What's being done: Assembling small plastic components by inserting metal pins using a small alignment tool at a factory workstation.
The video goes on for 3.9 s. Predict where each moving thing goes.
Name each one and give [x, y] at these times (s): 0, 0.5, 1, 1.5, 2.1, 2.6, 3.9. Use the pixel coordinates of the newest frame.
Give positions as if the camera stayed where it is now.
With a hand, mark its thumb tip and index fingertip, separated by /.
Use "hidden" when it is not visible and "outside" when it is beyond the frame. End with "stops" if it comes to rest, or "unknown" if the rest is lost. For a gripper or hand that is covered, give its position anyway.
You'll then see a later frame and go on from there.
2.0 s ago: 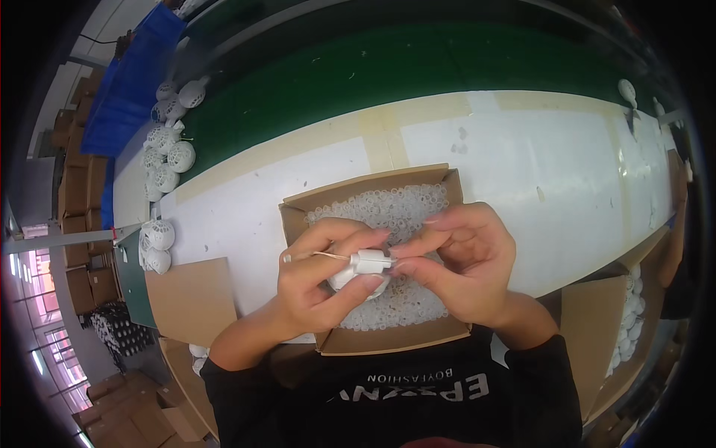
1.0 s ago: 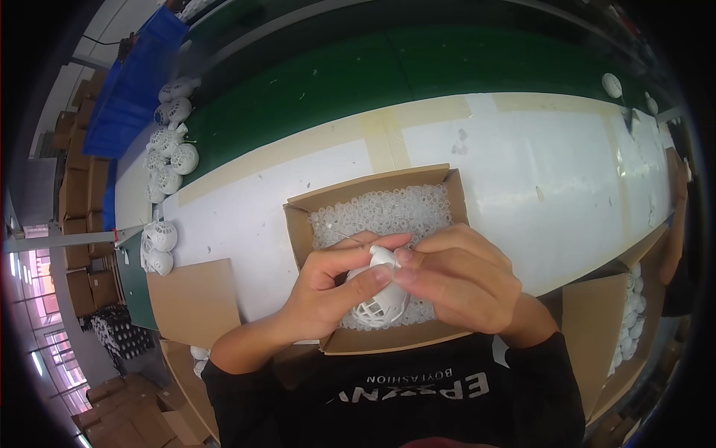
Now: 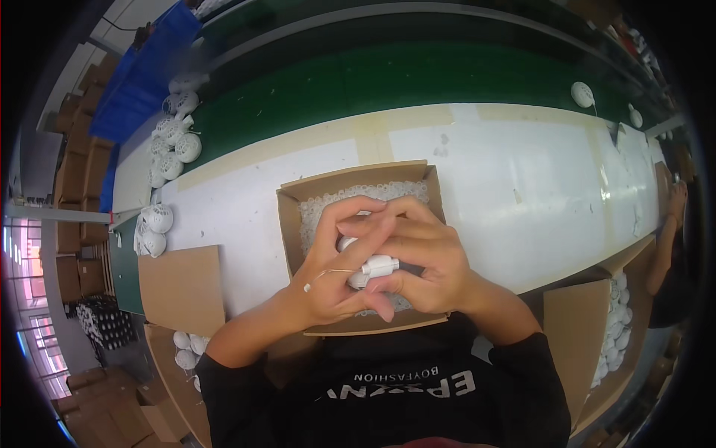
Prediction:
white round mini fan head: [365, 263] [373, 274] [198, 358] hidden hidden hidden hidden
white round mini fan head: [159, 218] [159, 218] [159, 218] [163, 214] [199, 258] stops
white round mini fan head: hidden hidden hidden hidden hidden [208, 191] [268, 212]
white round mini fan head: hidden hidden hidden hidden hidden [180, 187] [237, 235]
white round mini fan head: [187, 147] [187, 147] [187, 147] [187, 147] [187, 147] [215, 152] [212, 227]
white round mini fan head: hidden hidden hidden hidden hidden [184, 158] [180, 233]
left hand: [398, 319]/[399, 215] [400, 316]/[406, 256] [208, 368]/[183, 332] [180, 223]/[160, 200] [176, 132]/[168, 118] [192, 144]/[185, 147] [194, 176]/[191, 172]
right hand: [369, 284]/[363, 249] [375, 295]/[372, 262] [382, 277]/[365, 255] stops

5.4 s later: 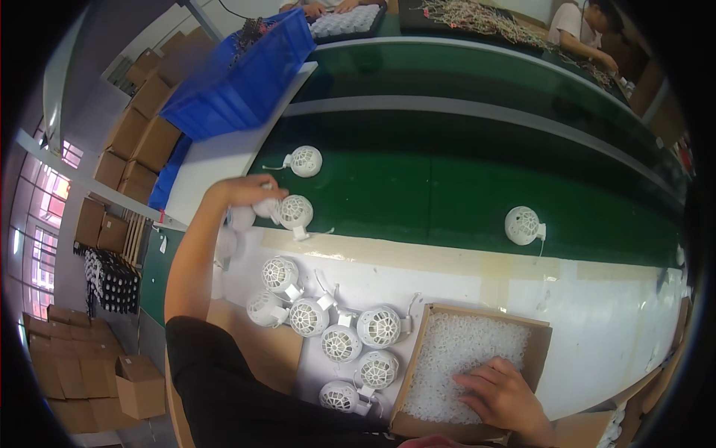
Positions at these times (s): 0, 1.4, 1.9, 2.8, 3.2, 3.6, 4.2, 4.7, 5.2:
white round mini fan head: [522, 225] [522, 225] [522, 225] [438, 391] [461, 386] [468, 398] [460, 386] [459, 391] [463, 396]
white round mini fan head: [295, 212] [294, 282] stops
white round mini fan head: [305, 161] [270, 241] [276, 245] [289, 252] stops
left hand: [286, 196]/[274, 196] [239, 216]/[240, 207] [311, 235]/[318, 203] [418, 334]/[424, 338] [459, 364]/[461, 364] [464, 383]/[463, 381] [464, 377]/[470, 370] [465, 384]/[477, 376] [464, 384]/[476, 375]
right hand: [464, 399]/[459, 381] [459, 400]/[457, 380] [466, 398]/[460, 387] [463, 402]/[467, 401] [485, 383]/[494, 380] [488, 376]/[493, 372] [492, 380]/[498, 374] [481, 394]/[498, 384] [478, 391]/[490, 392]

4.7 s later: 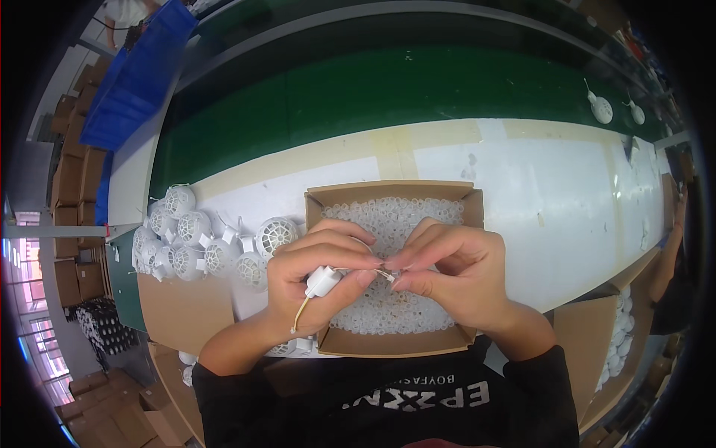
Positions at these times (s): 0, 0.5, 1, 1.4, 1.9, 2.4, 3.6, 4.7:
white round mini fan head: [338, 280] [343, 283] [360, 285] [371, 312] [372, 315] [367, 338] [321, 231] [331, 248]
left hand: [370, 277]/[376, 262] [368, 277]/[374, 261] [384, 305]/[391, 234] [391, 364]/[402, 226] [392, 359]/[404, 230] [390, 318]/[402, 235] [267, 200]/[318, 195] [347, 249]/[350, 247]
right hand: [395, 286]/[405, 266] [392, 283]/[397, 279] [397, 276]/[397, 272] [390, 308]/[388, 283] [396, 313]/[392, 295] [386, 329]/[371, 320] [398, 275]/[373, 259] [394, 256]/[387, 227]

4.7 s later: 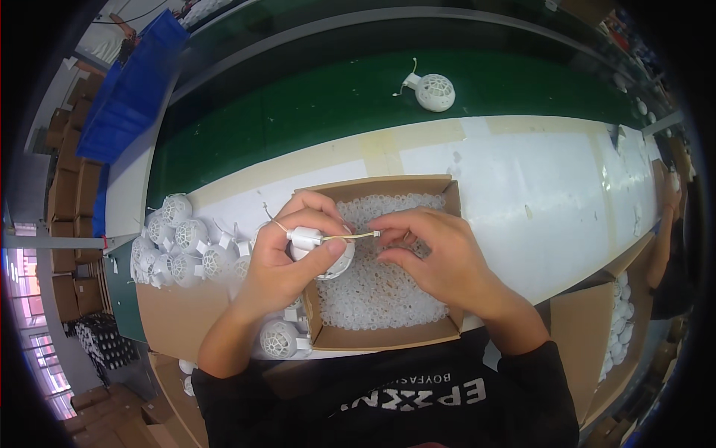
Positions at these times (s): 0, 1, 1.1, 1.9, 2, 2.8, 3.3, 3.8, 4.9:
white round mini fan head: [323, 250] [324, 262] [325, 263] [362, 284] [361, 286] [360, 301] [362, 311] [196, 384] hidden
white round mini fan head: [434, 92] [434, 92] [434, 92] [434, 92] [434, 92] [434, 92] [434, 92] [434, 92] [215, 142]
left hand: [337, 248]/[340, 245] [360, 271]/[366, 259] [361, 270]/[366, 258] [370, 283]/[386, 220] [369, 284]/[385, 220] [361, 276]/[384, 227] [367, 275]/[388, 244] [210, 388]/[187, 349] [203, 137]/[206, 115]
right hand: [384, 254]/[375, 225] [389, 263]/[386, 243] [389, 261]/[386, 245] [388, 268]/[382, 244] [389, 271]/[380, 243] [385, 280]/[388, 256] [388, 278]/[375, 270] [389, 289]/[365, 276] [406, 255]/[377, 232]

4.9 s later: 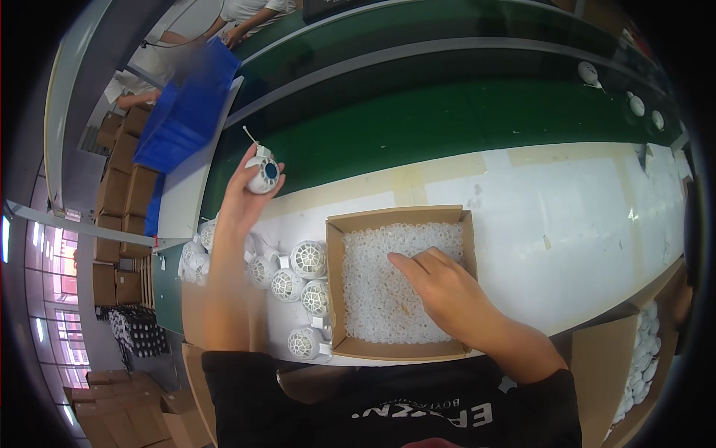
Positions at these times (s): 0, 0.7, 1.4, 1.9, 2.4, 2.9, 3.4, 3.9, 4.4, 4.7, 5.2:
white round mini fan head: [262, 174] [336, 297] [356, 290] [363, 306] [363, 335] [363, 324] [343, 295] [355, 264] [345, 248] [351, 251] [369, 280]
left hand: [253, 165]/[256, 144] [314, 281]/[355, 263] [347, 274]/[383, 253] [384, 317]/[398, 258] [360, 302]/[384, 276] [369, 307]/[371, 256] [320, 242]/[355, 213] [361, 259]/[369, 249] [368, 255]/[369, 247] [372, 257]/[375, 249] [385, 278]/[384, 258]
right hand: [423, 279]/[397, 257] [422, 262]/[429, 214] [409, 279]/[411, 244] [400, 295]/[398, 253] [397, 302]/[407, 270] [405, 293]/[404, 240] [416, 291]/[406, 279] [417, 271]/[412, 244] [411, 278]/[416, 227] [406, 279]/[406, 247] [412, 269]/[412, 237]

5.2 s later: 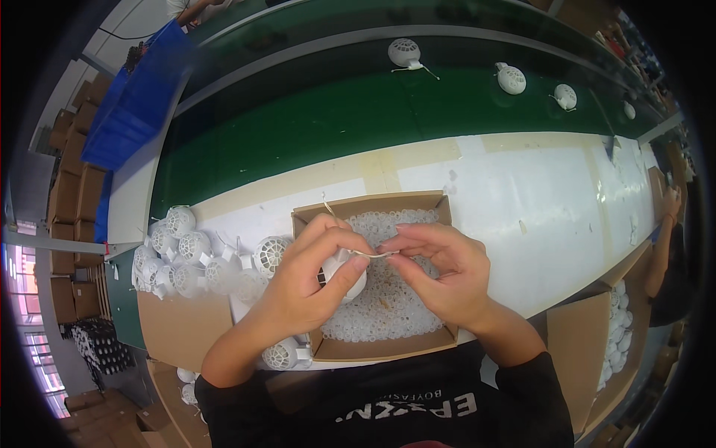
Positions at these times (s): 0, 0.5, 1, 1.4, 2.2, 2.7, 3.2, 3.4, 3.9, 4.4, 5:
white round mini fan head: [342, 274] [360, 282] [355, 296] [366, 298] [179, 395] hidden hidden hidden hidden hidden hidden
white round mini fan head: [281, 353] [281, 353] [281, 353] [281, 353] [281, 353] [276, 358] [215, 374] [262, 327] [367, 283] [354, 262] [391, 266]
left hand: [367, 273]/[364, 251] [389, 305]/[379, 222] [392, 330]/[380, 228] [386, 307]/[372, 231] [186, 398]/[157, 378] [285, 359]/[300, 339] [240, 362]/[235, 333] [278, 288]/[282, 271] [379, 273]/[372, 255] [375, 266]/[365, 249] [404, 265]/[391, 253]
right hand: [395, 261]/[396, 226] [401, 262]/[410, 222] [398, 265]/[394, 258] [401, 269]/[388, 248] [382, 332]/[362, 329] [373, 321]/[365, 316] [375, 316]/[369, 309] [385, 299]/[380, 294] [392, 273]/[396, 256] [405, 272]/[409, 251] [422, 266]/[427, 244]

